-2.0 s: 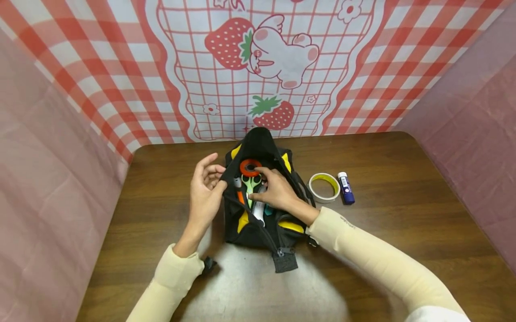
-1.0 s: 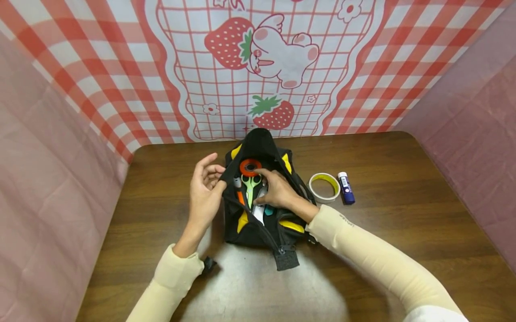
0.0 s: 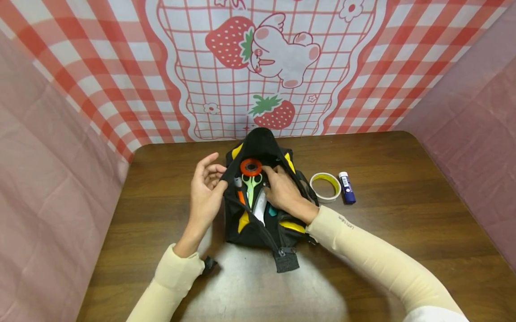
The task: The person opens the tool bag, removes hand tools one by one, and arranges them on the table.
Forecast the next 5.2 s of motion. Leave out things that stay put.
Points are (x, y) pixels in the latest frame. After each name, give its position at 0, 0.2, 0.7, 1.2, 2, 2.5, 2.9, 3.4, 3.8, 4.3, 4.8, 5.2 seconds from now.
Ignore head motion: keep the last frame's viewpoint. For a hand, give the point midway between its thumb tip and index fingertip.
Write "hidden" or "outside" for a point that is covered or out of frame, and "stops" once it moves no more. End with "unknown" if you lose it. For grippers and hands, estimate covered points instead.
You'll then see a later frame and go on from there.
teal utility knife: (272, 210) (272, 210) (269, 206) (269, 200) (269, 186) (264, 188) (263, 187) (269, 175) (291, 168) (324, 163) (354, 172) (367, 177)
right hand: (269, 176) (270, 179) (266, 179) (269, 175) (270, 179) (261, 179) (260, 176) (268, 162) (292, 151) (325, 145) (356, 156) (367, 160)

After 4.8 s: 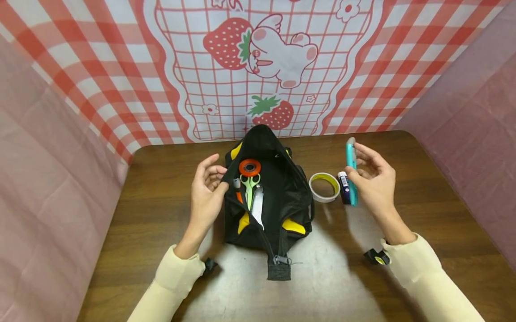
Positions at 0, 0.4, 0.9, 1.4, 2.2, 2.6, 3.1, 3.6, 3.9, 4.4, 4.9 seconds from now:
teal utility knife: (352, 172) (366, 176) (366, 185) (362, 189) stops
right hand: (354, 155) (366, 160) (364, 171) (361, 177) (360, 173) (361, 156) (330, 141) (299, 148) (279, 154) (263, 165) (263, 175)

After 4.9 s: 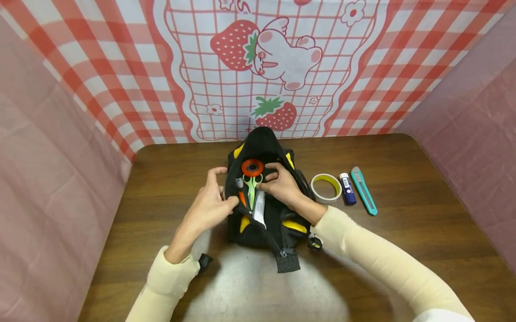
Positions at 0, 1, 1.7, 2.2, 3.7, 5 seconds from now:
silver utility knife: (260, 207) (260, 207) (260, 209) (261, 209) (266, 190) (342, 171)
right hand: (266, 175) (262, 191) (263, 194) (263, 193) (260, 167) (340, 144)

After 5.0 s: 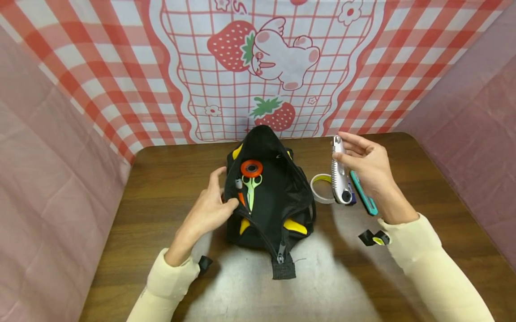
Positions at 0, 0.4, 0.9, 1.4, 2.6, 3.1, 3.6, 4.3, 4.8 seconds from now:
silver utility knife: (340, 171) (368, 174) (384, 182) (383, 187) stops
right hand: (339, 144) (367, 152) (378, 161) (377, 167) (373, 171) (374, 172) (377, 165) (357, 142) (316, 141)

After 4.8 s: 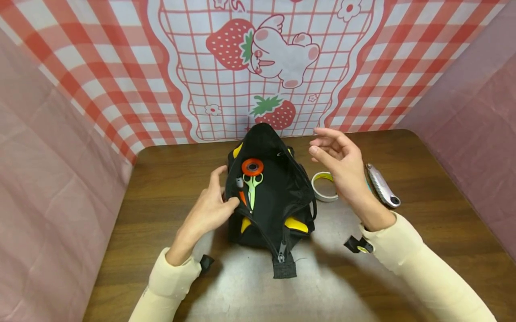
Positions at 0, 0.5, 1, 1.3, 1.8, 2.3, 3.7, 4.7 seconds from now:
orange and black utility knife: (243, 197) (243, 197) (243, 197) (243, 197) (243, 197) (242, 194) (251, 191) (265, 176)
right hand: (316, 139) (273, 144) (256, 161) (252, 171) (248, 183) (247, 185) (251, 186) (264, 173)

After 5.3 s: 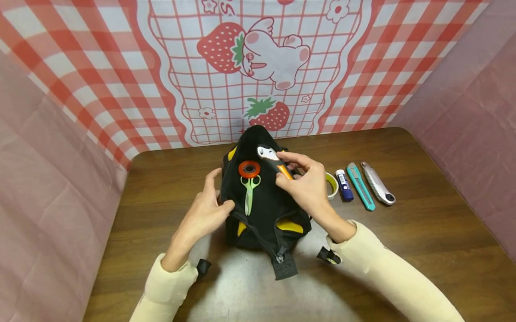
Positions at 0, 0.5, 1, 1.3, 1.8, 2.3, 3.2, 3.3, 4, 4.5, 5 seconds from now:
orange and black utility knife: (281, 168) (318, 156) (360, 151) (380, 153) (392, 167) (391, 174) (388, 180) (388, 180) (389, 181) stops
right hand: (283, 165) (321, 152) (362, 147) (382, 148) (394, 161) (391, 170) (390, 174) (390, 174) (392, 169) (392, 147) (352, 139)

